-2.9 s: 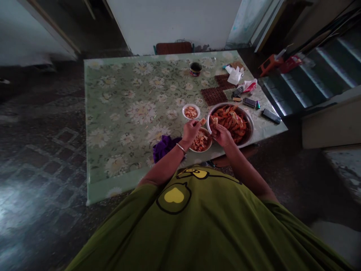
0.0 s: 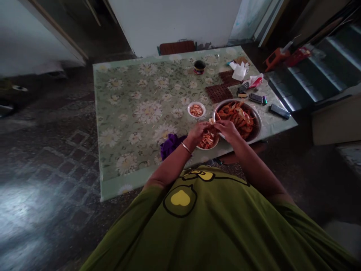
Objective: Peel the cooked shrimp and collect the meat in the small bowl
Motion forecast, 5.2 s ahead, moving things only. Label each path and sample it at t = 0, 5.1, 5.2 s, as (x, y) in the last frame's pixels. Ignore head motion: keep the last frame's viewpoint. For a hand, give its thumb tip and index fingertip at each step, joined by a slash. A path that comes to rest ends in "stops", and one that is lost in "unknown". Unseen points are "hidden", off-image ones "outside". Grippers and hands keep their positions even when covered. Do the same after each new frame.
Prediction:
partly peeled shrimp: (212, 122) (242, 163) (221, 128)
left hand: (213, 125)/(210, 128) (196, 125)/(197, 128) (195, 125)/(196, 128)
right hand: (212, 124)/(213, 127) (238, 137)/(228, 136) (231, 131)/(222, 130)

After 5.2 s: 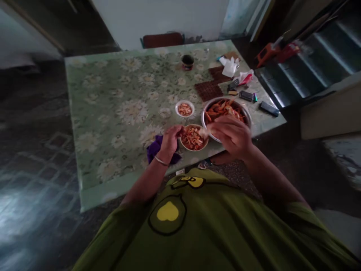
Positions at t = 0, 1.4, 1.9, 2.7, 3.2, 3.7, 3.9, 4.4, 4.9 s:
left hand: (180, 128)/(182, 130) (191, 138)/(193, 135) (206, 121)/(209, 118) (213, 127)/(213, 123) (210, 122)/(211, 120) (192, 134)/(194, 132) (195, 136)/(197, 134) (202, 140)/(203, 139) (218, 134)/(218, 133)

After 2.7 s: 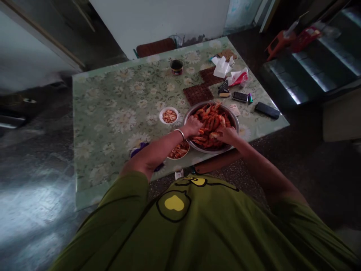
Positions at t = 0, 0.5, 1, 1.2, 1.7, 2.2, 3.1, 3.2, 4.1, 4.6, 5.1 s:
left hand: (198, 133)/(199, 128) (191, 129)/(194, 127) (171, 142)/(174, 140) (174, 144)/(177, 142) (181, 148)/(183, 147) (201, 141)/(202, 140) (205, 140)/(204, 137) stops
right hand: (216, 135)/(218, 132) (208, 113)/(206, 111) (209, 128)/(209, 124) (211, 141)/(212, 138) (210, 121)/(207, 120) (210, 124)/(209, 123) (209, 127)/(207, 124) (208, 127)/(205, 124) (206, 117)/(208, 116) (206, 114)/(208, 113) (211, 135)/(214, 135)

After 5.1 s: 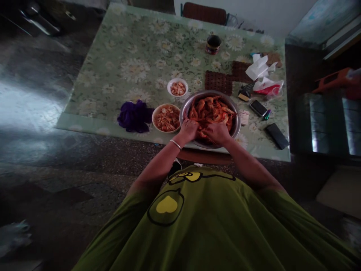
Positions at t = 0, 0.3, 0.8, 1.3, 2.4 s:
left hand: (197, 131)/(198, 128) (197, 133)/(197, 130) (195, 131)/(195, 130) (196, 129)/(196, 127) (166, 125)/(171, 122)
right hand: (206, 128)/(209, 129) (228, 112)/(227, 109) (222, 121)/(220, 118) (223, 128)/(222, 131) (228, 106)/(228, 107)

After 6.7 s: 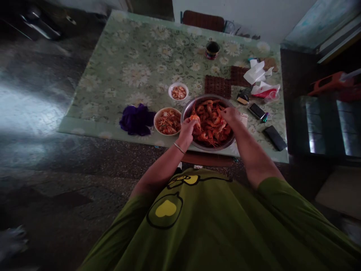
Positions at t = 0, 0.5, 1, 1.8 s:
whole cooked shrimp: (196, 120) (196, 118) (201, 114) (197, 107)
whole cooked shrimp: hidden (223, 102) (232, 95) hidden
left hand: (199, 120)/(195, 121) (200, 116)/(196, 119) (206, 111)/(201, 115) (204, 109)/(197, 107)
right hand: (220, 112)/(223, 114) (222, 107)/(223, 109) (227, 99)/(227, 102) (225, 109)/(223, 107)

